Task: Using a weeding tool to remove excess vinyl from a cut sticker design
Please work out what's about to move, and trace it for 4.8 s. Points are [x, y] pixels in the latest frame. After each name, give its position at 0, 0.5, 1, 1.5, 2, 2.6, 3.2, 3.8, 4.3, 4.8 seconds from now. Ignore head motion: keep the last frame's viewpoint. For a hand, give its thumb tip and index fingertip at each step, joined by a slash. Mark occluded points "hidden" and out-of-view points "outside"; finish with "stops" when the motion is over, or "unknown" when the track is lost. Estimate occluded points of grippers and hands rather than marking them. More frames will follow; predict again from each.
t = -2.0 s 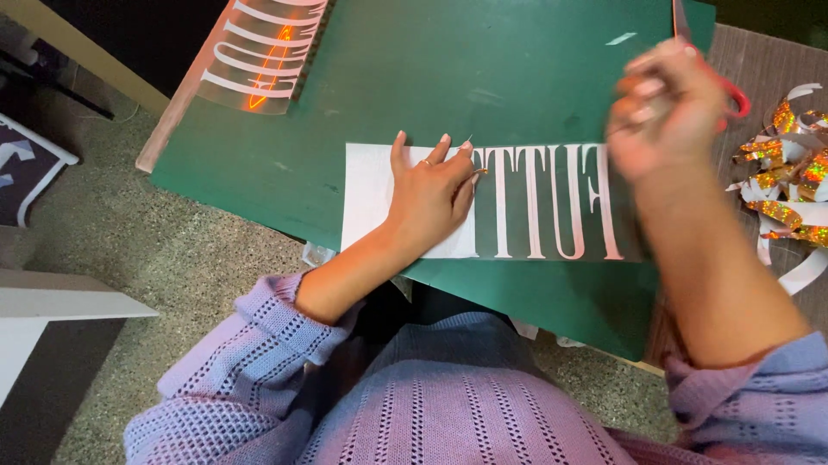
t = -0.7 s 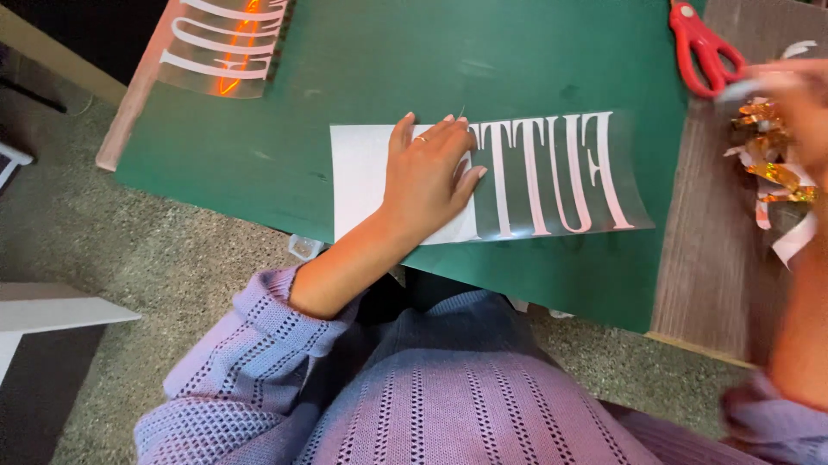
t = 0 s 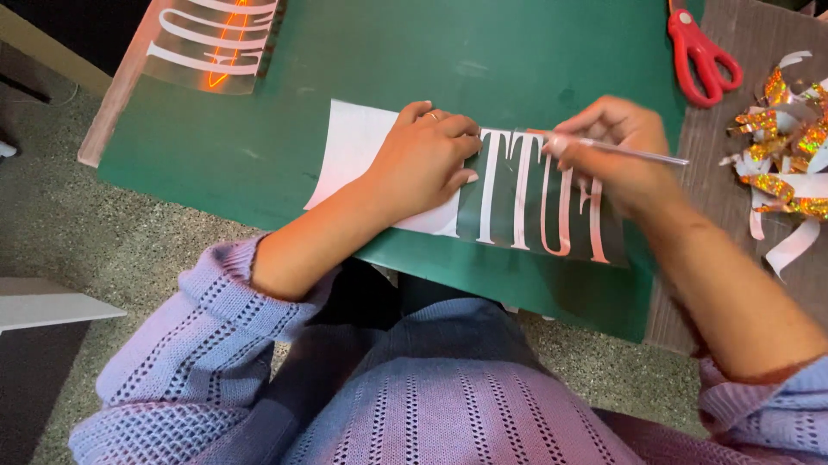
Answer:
metal weeding hook: [608, 146] [568, 182] [564, 182] [565, 182] [569, 182] [570, 185] [572, 190] [572, 195] stops
left hand: [472, 177]/[474, 152] [471, 174]/[484, 148] [472, 171]/[487, 146] [471, 168]/[487, 146] [472, 168]/[486, 145] [471, 166]/[486, 146] [466, 167]/[491, 129] [466, 169]/[489, 142] [468, 168]/[489, 156] [490, 177]/[494, 168]
right hand: [547, 143]/[560, 136] [522, 166]/[537, 168] [526, 162]/[539, 170] [527, 165]/[539, 172] [528, 168]/[542, 172] [526, 172]/[542, 177] [527, 179]/[544, 183] [525, 182]/[542, 190] [525, 185]/[546, 191] [520, 188]/[546, 193]

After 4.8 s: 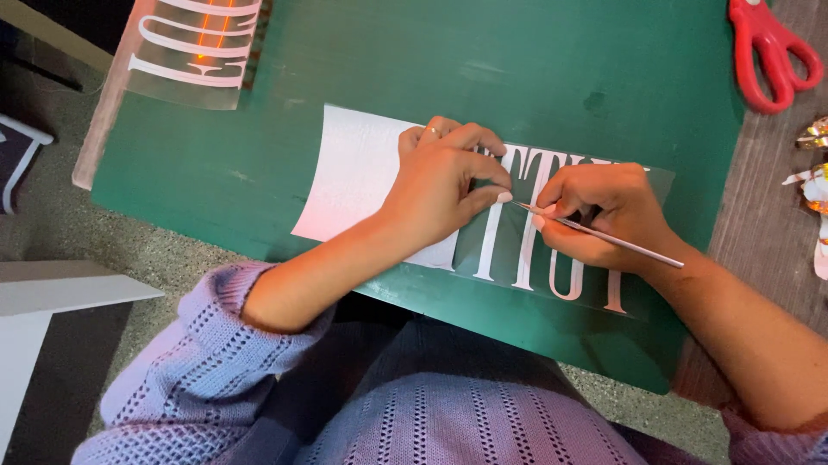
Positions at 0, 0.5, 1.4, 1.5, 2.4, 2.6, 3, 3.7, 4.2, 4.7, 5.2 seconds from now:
white vinyl lettering sheet on clear backing: [483, 208] [482, 204] [476, 208] [478, 210] [462, 214] [461, 214] [465, 217] [472, 205] [474, 201] stops
metal weeding hook: [595, 234] [591, 231] [643, 163] [666, 135] [560, 282] [592, 269] [626, 256] [666, 269] [589, 290] [577, 293] [585, 293]
left hand: [502, 197]/[506, 187] [470, 222]/[468, 221] [448, 281]/[443, 287] [448, 280]/[444, 288] [435, 272]/[434, 270] [435, 273]/[434, 271] [437, 270]/[439, 267] [457, 268]/[460, 243] [450, 266]/[474, 253] stops
right hand: [535, 214]/[565, 222] [540, 206]/[564, 219] [587, 144]/[605, 148] [632, 103]/[643, 112] [466, 280]/[524, 285] [496, 267]/[560, 274] [537, 245]/[561, 249] [591, 237]/[591, 233] [527, 259]/[545, 272] [521, 262]/[541, 278] [528, 261]/[551, 281]

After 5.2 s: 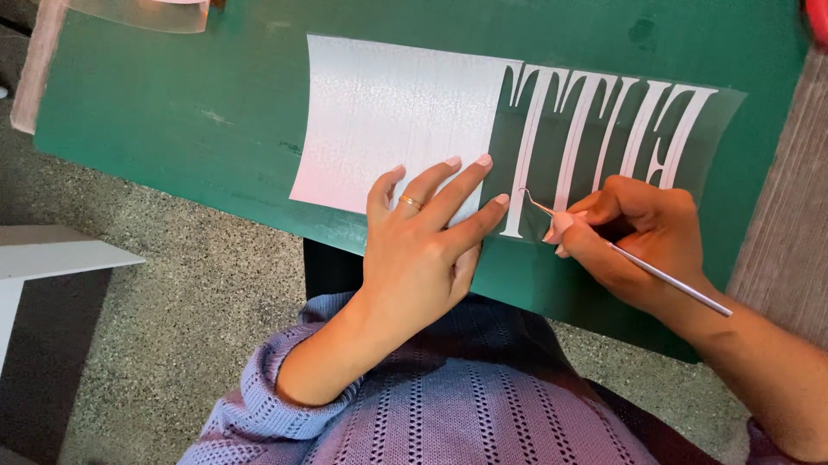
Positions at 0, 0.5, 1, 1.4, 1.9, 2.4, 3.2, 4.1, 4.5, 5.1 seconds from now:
metal weeding hook: [627, 257] [633, 260] [632, 264] [635, 267] [637, 269] [631, 274] [630, 271] [638, 260] [640, 250] [650, 229]
left hand: [471, 228]/[503, 206] [468, 228]/[503, 207] [480, 219]/[502, 207] [484, 214]/[504, 209] [485, 215]/[503, 209] [486, 214]/[503, 209] [480, 247]/[514, 231] [510, 207]/[515, 212] [506, 198]/[513, 206] [500, 176]/[502, 189]
right hand: [560, 222]/[587, 244] [557, 225]/[589, 251] [556, 230]/[580, 260] [553, 237]/[583, 262] [557, 245]/[592, 263] [551, 245]/[579, 266] [549, 242]/[577, 264] [562, 230]/[590, 253] [571, 221]/[593, 241] [597, 191]/[609, 203]

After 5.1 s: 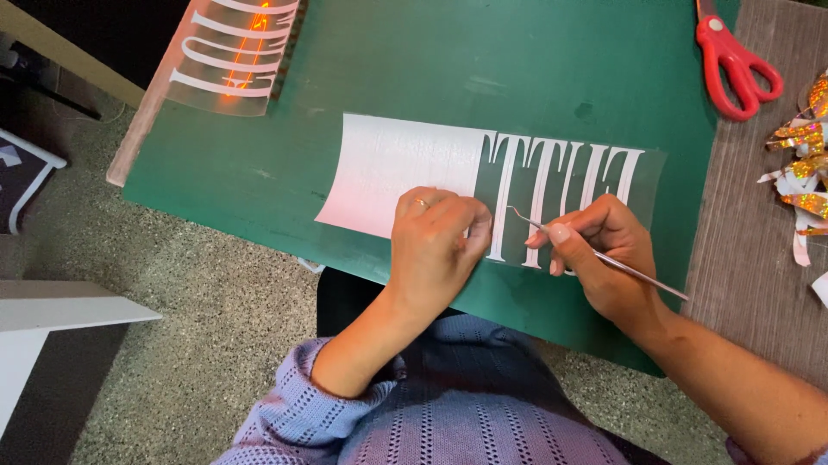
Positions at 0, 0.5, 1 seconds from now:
metal weeding hook: [598, 254] [649, 212] [567, 240]
left hand: [478, 216]/[480, 226] [490, 230]/[486, 231] [484, 226]/[483, 217]
right hand: [554, 226]/[564, 236] [638, 175]/[617, 169] [490, 237]/[542, 245]

